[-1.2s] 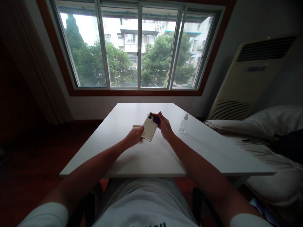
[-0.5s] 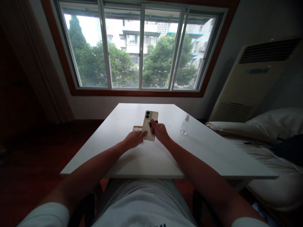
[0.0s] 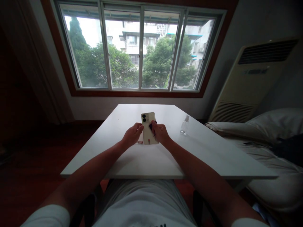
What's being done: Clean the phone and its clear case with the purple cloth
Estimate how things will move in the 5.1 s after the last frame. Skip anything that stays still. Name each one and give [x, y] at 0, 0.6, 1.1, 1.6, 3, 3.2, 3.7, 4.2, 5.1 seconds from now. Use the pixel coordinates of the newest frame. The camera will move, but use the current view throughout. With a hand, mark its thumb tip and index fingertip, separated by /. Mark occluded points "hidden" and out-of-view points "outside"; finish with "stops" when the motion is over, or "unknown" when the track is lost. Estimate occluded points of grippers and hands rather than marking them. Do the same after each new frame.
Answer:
left hand: [142, 126]/[143, 128] [143, 127]/[142, 122] [144, 129]/[146, 127] [144, 129]/[146, 122] [144, 129]/[146, 126] [143, 128]/[146, 127] [145, 130]/[146, 129] [147, 133]/[149, 131] [148, 134]/[149, 132]
right hand: [152, 122]/[155, 134] [153, 120]/[154, 132] [151, 122]/[154, 133] [150, 125]/[153, 136] [151, 122]/[153, 132] [151, 122]/[154, 132] [155, 120]/[155, 129] stops

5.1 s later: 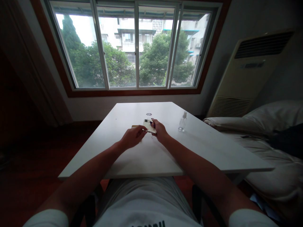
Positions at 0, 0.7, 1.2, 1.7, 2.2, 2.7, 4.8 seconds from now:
cream-colored smartphone: [149, 126] [149, 125] [147, 126] [143, 126] [139, 125] [143, 126] [146, 130]
purple cloth: [152, 123] [152, 122] [150, 123] [146, 123] [145, 127] [148, 122] [155, 120]
left hand: [145, 132]/[146, 130] [144, 132]/[145, 129] [148, 137]/[146, 128] [148, 137]/[140, 129] [145, 133]/[136, 128] [148, 138]/[139, 132] [148, 147]/[151, 135]
right hand: [152, 119]/[153, 125] [153, 116]/[153, 124] [150, 118]/[151, 126] [147, 120]/[147, 127] [146, 122]/[143, 128] [147, 120]/[143, 120] [157, 113]/[158, 114]

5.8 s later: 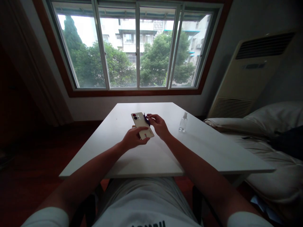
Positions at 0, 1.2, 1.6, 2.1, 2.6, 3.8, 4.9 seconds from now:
cream-colored smartphone: [142, 125] [145, 130] [147, 131] [146, 131] [152, 137] [149, 145] [147, 128]
purple cloth: [147, 120] [158, 121] [146, 126] [145, 124] [151, 121] [144, 132] [151, 124]
left hand: [147, 139]/[147, 128] [150, 137]/[149, 133] [151, 141]/[152, 134] [150, 145]/[151, 135] [153, 156]/[156, 145] [150, 156]/[151, 147] [149, 142]/[148, 132]
right hand: [149, 119]/[149, 118] [160, 117]/[159, 112] [149, 118]/[149, 115] [146, 123]/[146, 120] [152, 116]/[148, 121] [143, 129]/[145, 135] [151, 118]/[148, 121]

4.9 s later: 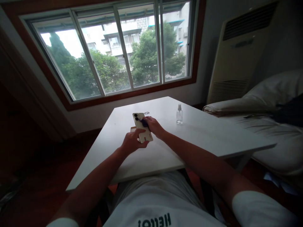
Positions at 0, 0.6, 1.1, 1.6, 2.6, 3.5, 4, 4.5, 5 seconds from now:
cream-colored smartphone: [142, 128] [145, 126] [145, 125] [147, 122] [141, 128] [133, 126] [133, 125] [136, 126] [141, 130]
purple cloth: [145, 123] [147, 121] [147, 121] [149, 119] [143, 124] [139, 130] [138, 128] [139, 127] [143, 120]
left hand: [146, 141]/[144, 132] [149, 142]/[143, 129] [150, 142]/[141, 120] [149, 139]/[135, 118] [138, 126]/[141, 132] [130, 123]/[135, 127] [129, 123]/[134, 125] [133, 125]/[136, 131] [140, 131]/[139, 138]
right hand: [143, 117]/[142, 121] [145, 116]/[144, 118] [147, 115]/[144, 116] [151, 112]/[149, 114] [143, 118]/[141, 121] [137, 124]/[137, 130] [137, 127]/[138, 126] [138, 124]/[139, 127] [143, 117]/[142, 118]

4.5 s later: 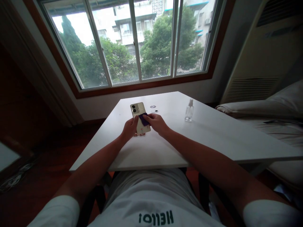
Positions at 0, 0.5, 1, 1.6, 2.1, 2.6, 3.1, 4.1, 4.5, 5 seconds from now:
cream-colored smartphone: [141, 118] [146, 122] [145, 122] [147, 123] [144, 118] [145, 118] [144, 122] stops
purple cloth: [144, 119] [150, 112] [148, 113] [151, 112] [150, 110] [151, 110] [148, 113] [146, 115] [147, 119] [148, 129]
left hand: [138, 116]/[141, 123] [145, 123]/[143, 130] [144, 124]/[141, 129] [145, 124]/[143, 130] [135, 114]/[136, 113] [138, 129]/[138, 126] [138, 125]/[139, 125] [139, 117]/[141, 110] stops
right hand: [144, 115]/[144, 119] [150, 108]/[149, 110] [145, 117]/[144, 110] [146, 113]/[147, 113] [146, 112]/[146, 109] [146, 112]/[147, 109] [145, 115]/[145, 113] [143, 118]/[143, 115] [144, 123]/[143, 121] [148, 136]/[146, 131]

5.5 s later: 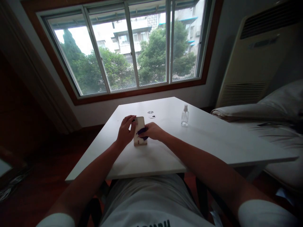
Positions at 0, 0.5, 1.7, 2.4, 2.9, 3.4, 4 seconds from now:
cream-colored smartphone: [140, 131] [141, 121] [144, 130] [143, 129] [139, 128] [138, 128] [135, 121]
purple cloth: [143, 132] [145, 123] [145, 120] [145, 126] [144, 132] [145, 133] [143, 128]
left hand: [135, 123]/[137, 117] [135, 124]/[136, 117] [136, 125]/[139, 119] [133, 122]/[136, 118] [129, 119]/[130, 121] [128, 118]/[127, 122] [132, 121]/[126, 113]
right hand: [140, 137]/[139, 133] [141, 125]/[142, 122] [140, 121]/[141, 118] [142, 131]/[141, 128] [144, 137]/[144, 134] [144, 140]/[144, 136] [140, 129]/[142, 129]

